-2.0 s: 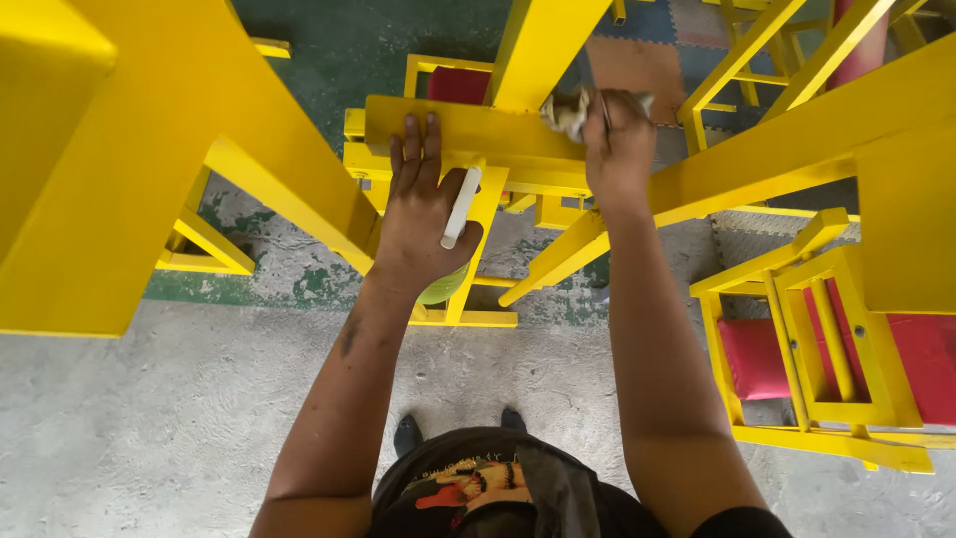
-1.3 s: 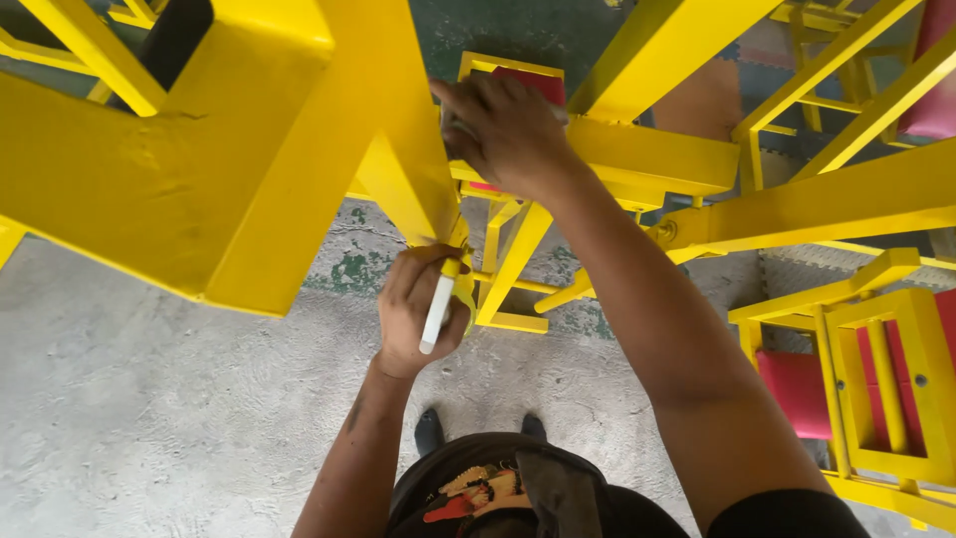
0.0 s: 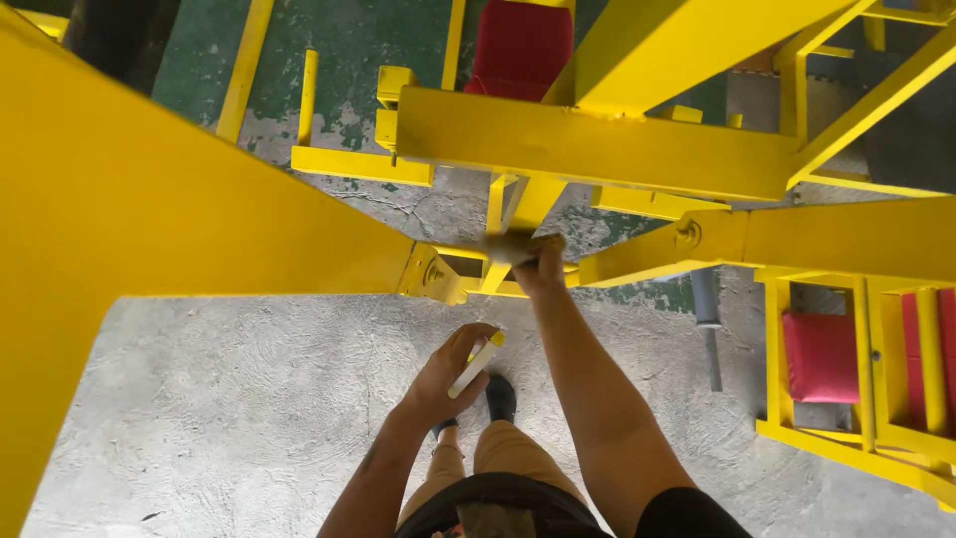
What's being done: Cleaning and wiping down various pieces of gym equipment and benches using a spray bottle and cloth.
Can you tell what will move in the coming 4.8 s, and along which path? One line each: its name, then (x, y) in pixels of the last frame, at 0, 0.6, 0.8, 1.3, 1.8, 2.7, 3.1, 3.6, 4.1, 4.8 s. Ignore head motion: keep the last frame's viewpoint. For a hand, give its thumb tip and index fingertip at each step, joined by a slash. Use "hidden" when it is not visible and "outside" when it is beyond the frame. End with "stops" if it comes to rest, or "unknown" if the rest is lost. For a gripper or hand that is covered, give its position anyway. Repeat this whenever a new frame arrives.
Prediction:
green spray bottle with white trigger head: (472, 369) (515, 352) (509, 351) (410, 400) (340, 357) (335, 359) (326, 442) outside outside outside
dirty grey-white cloth: (518, 247) (596, 192) (596, 195) (496, 259) (346, 232) (382, 281) (440, 378) outside hidden outside
left hand: (482, 374)/(495, 332) (527, 357)/(533, 311) (520, 352)/(527, 308) (420, 379)/(409, 345) (355, 330)/(336, 280) (352, 327)/(344, 282) (341, 400)/(328, 366) outside outside outside
right hand: (556, 227)/(521, 224) (615, 172)/(619, 135) (605, 207)/(618, 154) (509, 285)/(502, 241) (285, 317)/(274, 269) (393, 327)/(337, 288) (465, 384)/(462, 350) outside unknown

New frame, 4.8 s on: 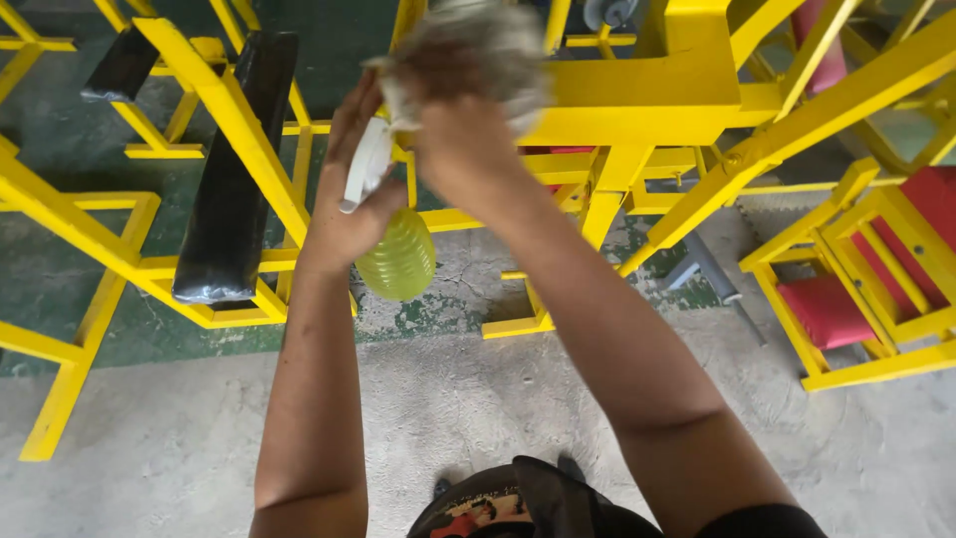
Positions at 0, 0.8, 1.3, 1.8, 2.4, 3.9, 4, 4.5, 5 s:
green spray bottle with white trigger head: (387, 224) (417, 249) (427, 245) (481, 246) (496, 234) (536, 230) (554, 227) (577, 217) (571, 231)
dirty grey-white cloth: (471, 67) (706, 80) (528, 89) (663, 242) (676, 114) (558, 204) (552, 220) (570, 223) (538, 293)
left hand: (394, 189)/(382, 93) (440, 204)/(463, 130) (444, 204)/(459, 129) (468, 208)/(459, 136) (473, 225)/(463, 138) (555, 191)/(533, 187) (566, 189)/(541, 172) (592, 186)/(562, 153) (591, 200)/(561, 172)
right hand: (432, 146)/(423, 113) (724, 123)/(717, 54) (488, 160)/(474, 108) (676, 252)/(682, 223) (666, 160)/(698, 97) (559, 226)/(554, 207) (555, 234)/(549, 216) (575, 217)/(561, 209) (538, 284)/(527, 288)

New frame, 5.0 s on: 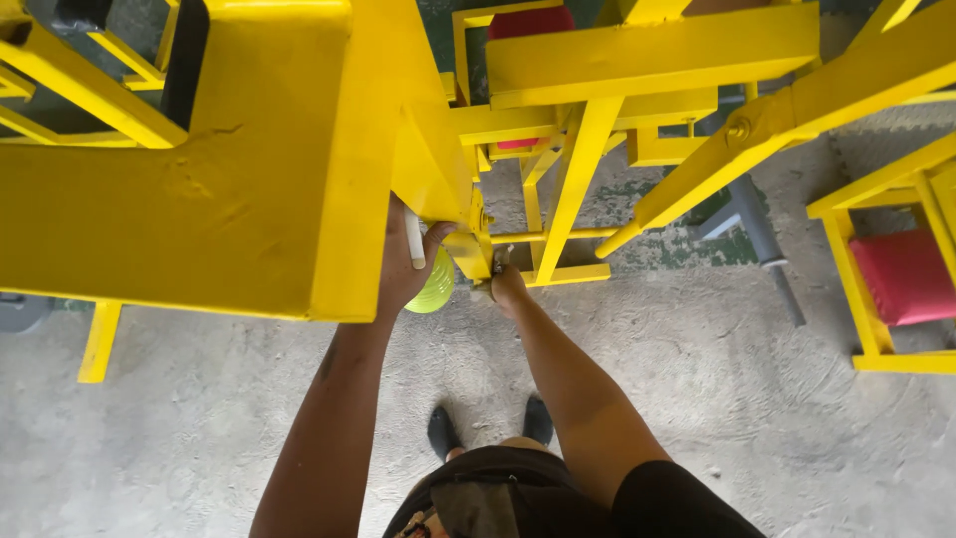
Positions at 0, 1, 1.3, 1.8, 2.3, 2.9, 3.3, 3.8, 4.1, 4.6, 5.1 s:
green spray bottle with white trigger head: (426, 269) (407, 307) (366, 355) (370, 353) (428, 357) (467, 403) (468, 430) (621, 452) (744, 490) (929, 480) outside
dirty grey-white cloth: (493, 273) (445, 289) (452, 205) (583, 236) (614, 308) (549, 355) (547, 389) (714, 434) (862, 503) outside outside
left hand: (457, 223)/(417, 182) (427, 274)/(384, 221) (387, 317)/(351, 275) (393, 323)/(357, 280) (450, 329)/(440, 292) (504, 396)/(528, 357) (511, 427)/(509, 341) (678, 463)/(673, 432) (807, 522)/(838, 437) outside outside
right hand: (492, 264)/(481, 266) (468, 318)/(451, 281) (464, 257)/(447, 224) (561, 256)/(578, 229) (588, 315)/(604, 289) (566, 368)/(559, 345) (555, 412)/(544, 377) (694, 467)/(692, 440) (834, 523)/(832, 502) outside outside

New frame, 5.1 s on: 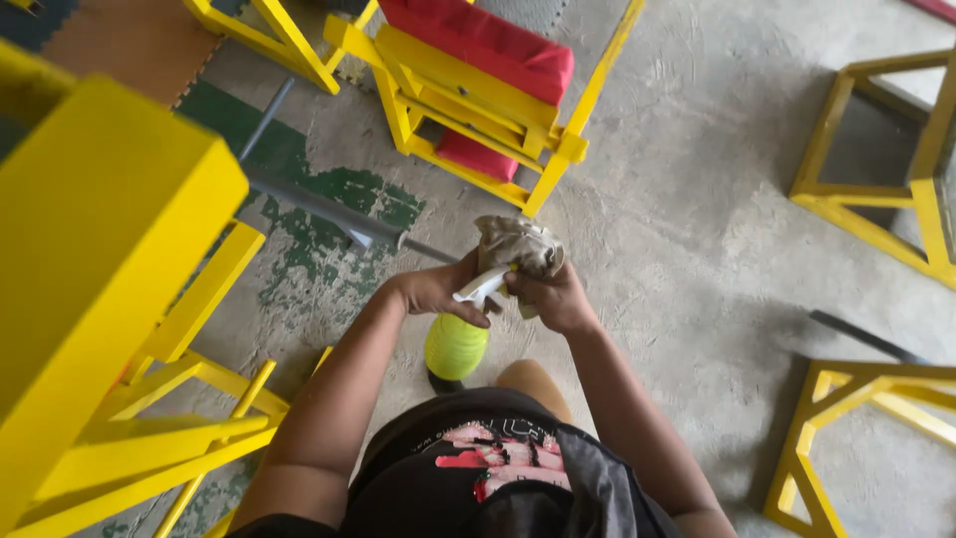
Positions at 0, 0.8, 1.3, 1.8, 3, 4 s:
green spray bottle with white trigger head: (463, 329) (447, 182) (363, 144) (269, 133) (215, 31) (54, 74)
dirty grey-white cloth: (520, 251) (459, 106) (363, 69) (243, 57) outside (16, 20)
left hand: (486, 324)/(505, 247) (459, 157)/(391, 106) (375, 118)/(307, 60) (273, 111)/(191, 82) (219, 21)/outside (72, 68)/outside
right hand: (511, 273)/(513, 256) (468, 109)/(449, 100) (369, 64)/(348, 71) (242, 31)/(225, 55) outside outside

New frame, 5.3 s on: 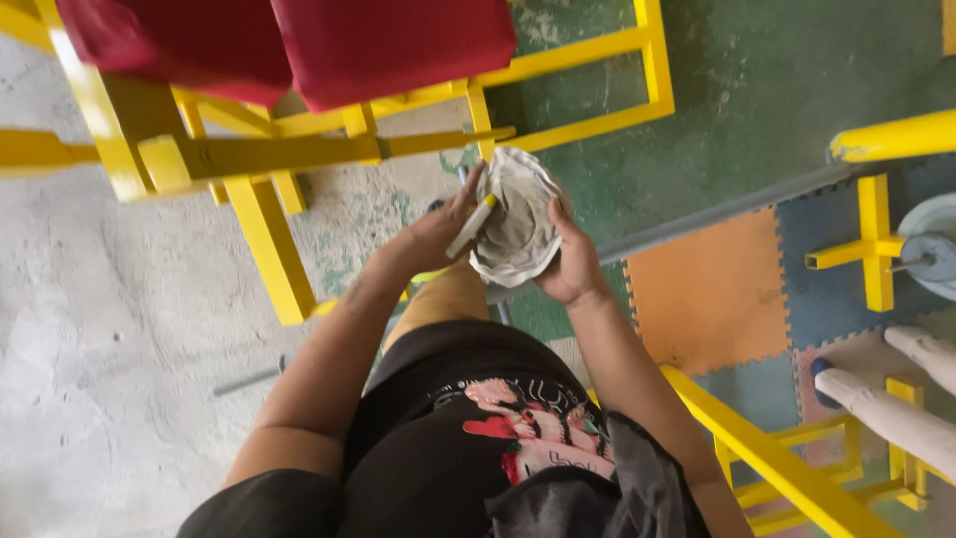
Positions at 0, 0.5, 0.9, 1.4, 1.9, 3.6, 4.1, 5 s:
green spray bottle with white trigger head: (460, 244) (415, 136) (243, 84) (198, 109) (233, 131) (229, 125) (237, 130) (234, 140)
dirty grey-white cloth: (515, 217) (479, 108) outside outside outside outside (107, 36) (84, 136)
left hand: (469, 243)/(495, 197) (440, 145)/(442, 82) (252, 68)/(231, 22) (189, 86)/(159, 62) (217, 99)/(187, 95) (207, 87)/(178, 94) (219, 90)/(181, 83) (225, 104)/(197, 101)
right hand: (555, 195)/(514, 180) (515, 71)/(483, 71) outside outside (133, 23)/(83, 24) outside unknown

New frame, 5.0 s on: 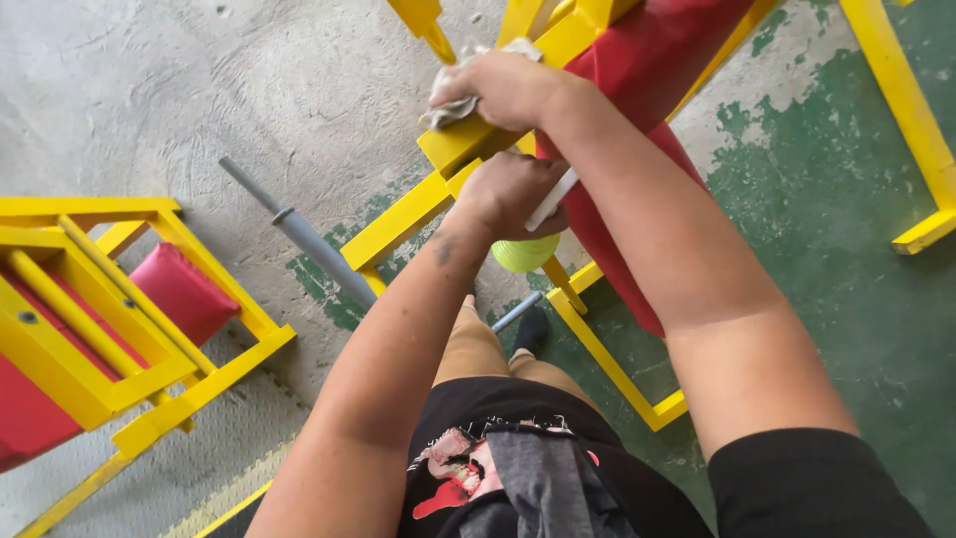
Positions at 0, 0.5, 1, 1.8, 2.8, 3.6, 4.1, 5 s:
green spray bottle with white trigger head: (533, 232) (545, 257) (480, 307) (547, 240) (553, 227) (555, 235) (539, 244) (479, 392)
dirty grey-white cloth: (475, 82) (507, 61) (480, 186) (653, 82) (528, 211) (549, 223) (536, 258) (498, 357)
left hand: (563, 219)/(554, 189) (553, 265)/(572, 224) (490, 315)/(515, 271) (562, 233)/(571, 191) (560, 226)/(564, 195) (566, 237)/(576, 200) (564, 230)/(558, 200) (495, 382)/(481, 353)
right hand: (491, 105)/(432, 105) (516, 106)/(461, 97) (507, 233)/(462, 233) (627, 141)/(632, 102) (535, 222)/(524, 198) (523, 230)/(519, 229) (532, 213)/(509, 205) (515, 364)/(481, 338)

